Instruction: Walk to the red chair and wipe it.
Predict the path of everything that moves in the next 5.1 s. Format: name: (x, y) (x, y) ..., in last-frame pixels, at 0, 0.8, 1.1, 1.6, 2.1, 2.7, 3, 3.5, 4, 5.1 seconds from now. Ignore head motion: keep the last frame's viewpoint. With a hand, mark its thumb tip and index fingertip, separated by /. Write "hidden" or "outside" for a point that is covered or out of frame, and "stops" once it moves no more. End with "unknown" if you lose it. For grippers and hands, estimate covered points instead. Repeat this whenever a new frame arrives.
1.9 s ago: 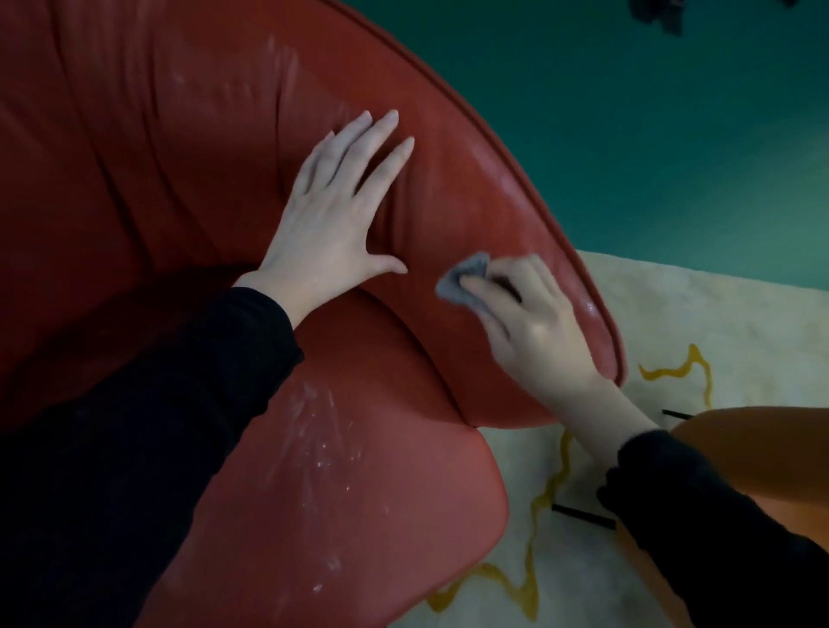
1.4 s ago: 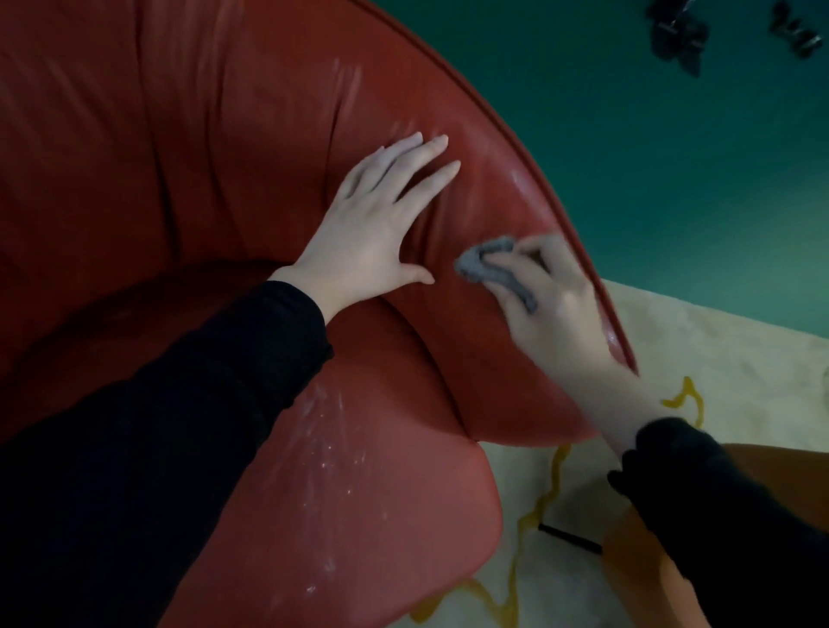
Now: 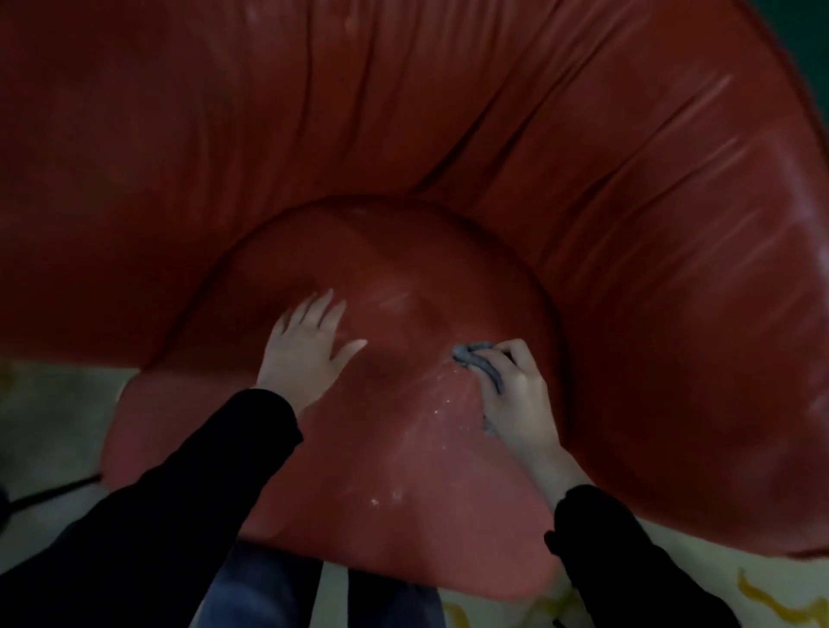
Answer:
small grey cleaning cloth: (477, 360) (233, 365) (203, 371) (199, 331) (268, 485) (216, 330) (281, 439) (251, 358) (316, 253) (336, 345)
left hand: (363, 340)/(341, 300) (183, 469)/(131, 453) (188, 464)/(141, 449) (189, 463)/(140, 448) (185, 463)/(139, 448) (186, 429)/(144, 413) (187, 429)/(146, 413) (188, 430)/(146, 413) (222, 388)/(192, 362) (297, 307)/(275, 274)
right hand: (476, 367)/(472, 349) (246, 366)/(237, 354) (213, 372)/(209, 363) (201, 330)/(197, 321) (281, 471)/(264, 481) (222, 327)/(218, 322) (293, 429)/(277, 430) (260, 355)/(255, 350) (323, 255)/(318, 244) (350, 346)/(343, 339)

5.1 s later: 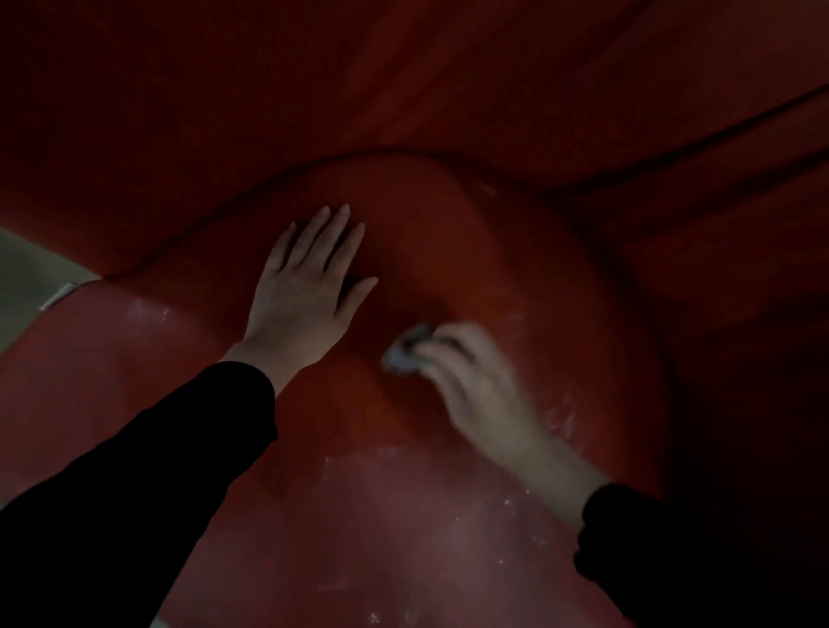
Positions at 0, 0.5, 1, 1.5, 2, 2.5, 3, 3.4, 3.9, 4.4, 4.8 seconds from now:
small grey cleaning cloth: (408, 351) (523, 194) (475, 210) (463, 210) (580, 269) (459, 405) (553, 360) (646, 401) (543, 446) (601, 474) (622, 512)
left hand: (373, 273)/(354, 219) (371, 275)/(353, 223) (369, 275)/(349, 225) (371, 275)/(351, 224) (372, 277)/(353, 221) (381, 287)/(370, 230) (465, 335)/(476, 284) stops
right hand: (428, 359)/(421, 345) (544, 197)/(547, 195) (476, 212)/(477, 195) (477, 216)/(472, 203) (585, 283)/(581, 270) (477, 417)/(470, 398) (563, 375)/(560, 364) (650, 420)/(649, 402) (555, 465)/(551, 448) (601, 493)/(610, 476) (615, 531)/(625, 519)

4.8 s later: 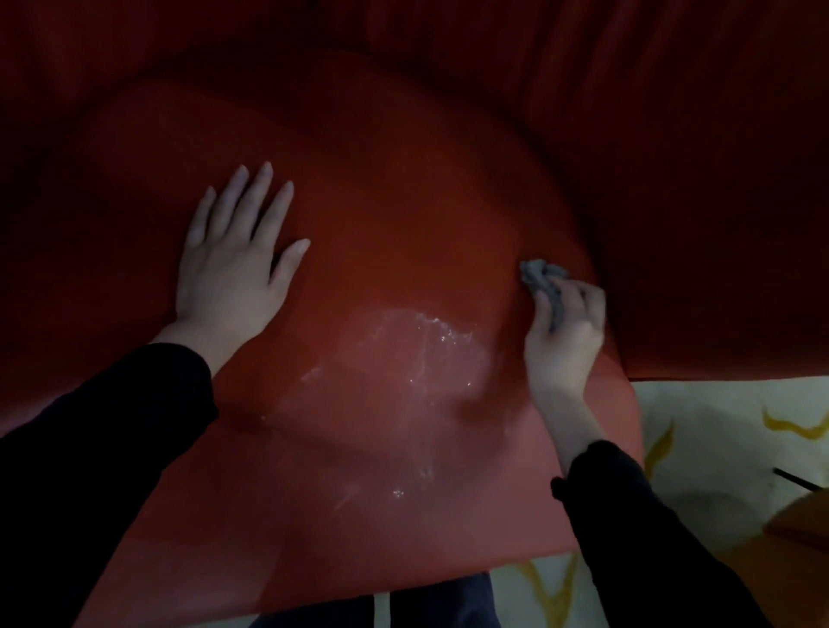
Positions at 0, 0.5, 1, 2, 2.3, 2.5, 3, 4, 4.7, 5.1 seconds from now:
small grey cleaning cloth: (544, 280) (551, 336) (466, 403) (445, 434) (440, 406) (326, 461) (400, 341) (268, 544) (306, 516) (429, 498)
left hand: (303, 233)/(281, 178) (320, 270)/(318, 217) (291, 294)/(281, 240) (177, 451)/(156, 382) (169, 457)/(142, 392) (168, 456)/(140, 391) (170, 454)/(141, 391) (170, 453)/(141, 392) (149, 508)/(123, 443) (27, 543)/outside
right hand: (545, 298)/(551, 283) (558, 355)/(560, 339) (470, 421)/(474, 403) (449, 454)/(450, 433) (440, 429)/(447, 412) (335, 481)/(334, 460) (411, 360)/(409, 345) (298, 538)/(277, 530) (310, 534)/(316, 507) (418, 513)/(432, 498)

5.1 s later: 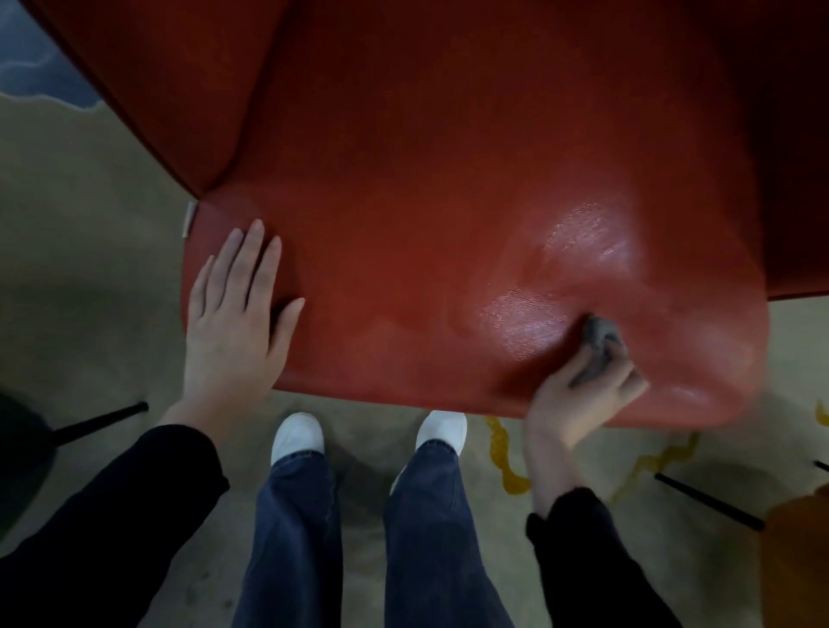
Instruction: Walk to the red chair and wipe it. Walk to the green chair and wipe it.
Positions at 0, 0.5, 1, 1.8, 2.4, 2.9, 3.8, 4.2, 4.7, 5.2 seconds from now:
small grey cleaning cloth: (598, 342) (358, 271) (305, 266) (284, 239) hidden hidden hidden hidden hidden hidden
left hand: (294, 291)/(266, 236) (262, 300)/(228, 248) (261, 300)/(228, 248) (157, 302)/(130, 243) unknown
right hand: (589, 352)/(597, 345) (367, 290)/(366, 269) (325, 278)/(317, 264) (296, 249)/(285, 221) unknown

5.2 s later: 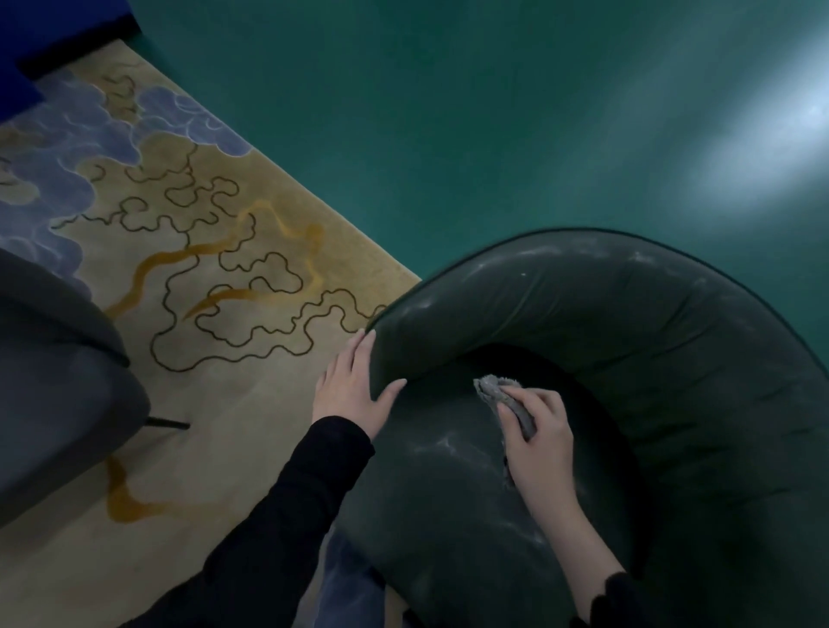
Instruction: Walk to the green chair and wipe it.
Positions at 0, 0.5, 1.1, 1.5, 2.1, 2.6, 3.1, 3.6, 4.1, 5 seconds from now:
small grey cleaning cloth: (505, 399) (400, 311) (396, 324) (394, 335) (473, 273) (516, 256) (542, 271) (522, 274) (555, 234) (623, 245)
left hand: (402, 373)/(366, 323) (405, 350)/(388, 309) (404, 347)/(388, 308) (401, 345)/(388, 308) (431, 321)/(411, 289) (475, 296)/(452, 246) (474, 296)/(454, 246) (473, 297)/(452, 250) (514, 281)/(491, 231) (539, 268)/(513, 227)
right hand: (502, 407)/(500, 389) (411, 321)/(406, 308) (414, 328)/(403, 318) (411, 339)/(400, 330) (484, 285)/(480, 272) (519, 266)/(520, 255) (543, 283)/(547, 269) (521, 288)/(523, 272) (558, 248)/(555, 234) (621, 259)/(622, 244)

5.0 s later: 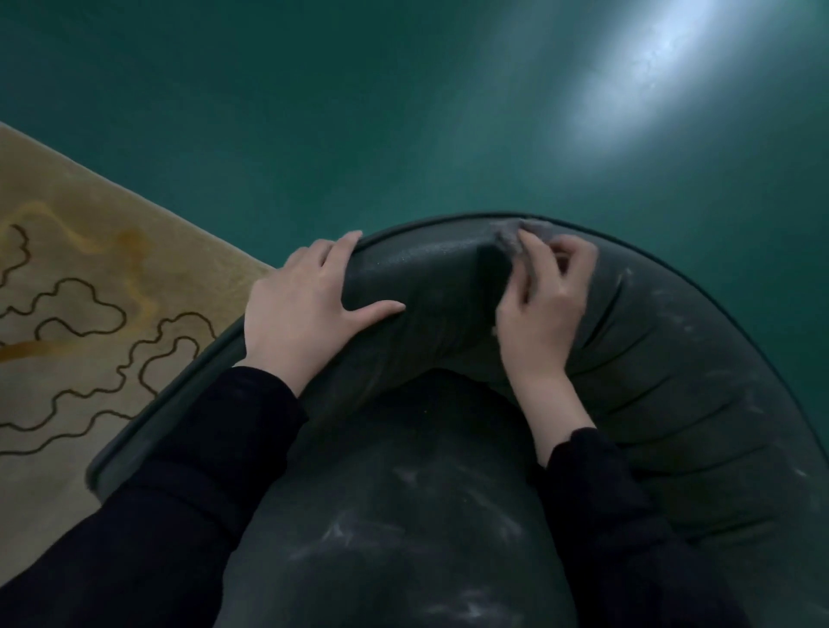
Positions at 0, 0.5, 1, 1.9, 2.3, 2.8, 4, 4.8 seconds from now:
small grey cleaning cloth: (521, 241) (512, 212) (479, 199) (600, 247) (621, 277) (670, 273) (639, 284) (704, 307)
left hand: (401, 298)/(352, 228) (466, 272)/(421, 210) (465, 273)/(420, 215) (524, 288)/(500, 214) (534, 286)/(499, 213) (594, 303)/(569, 225) (586, 298)/(571, 224) (585, 301)/(568, 227)
right hand: (521, 263)/(519, 238) (522, 226)/(509, 213) (494, 208)/(482, 200) (595, 272)/(595, 248) (622, 300)/(620, 278) (665, 290)/(666, 273) (645, 306)/(639, 286) (714, 308)/(705, 315)

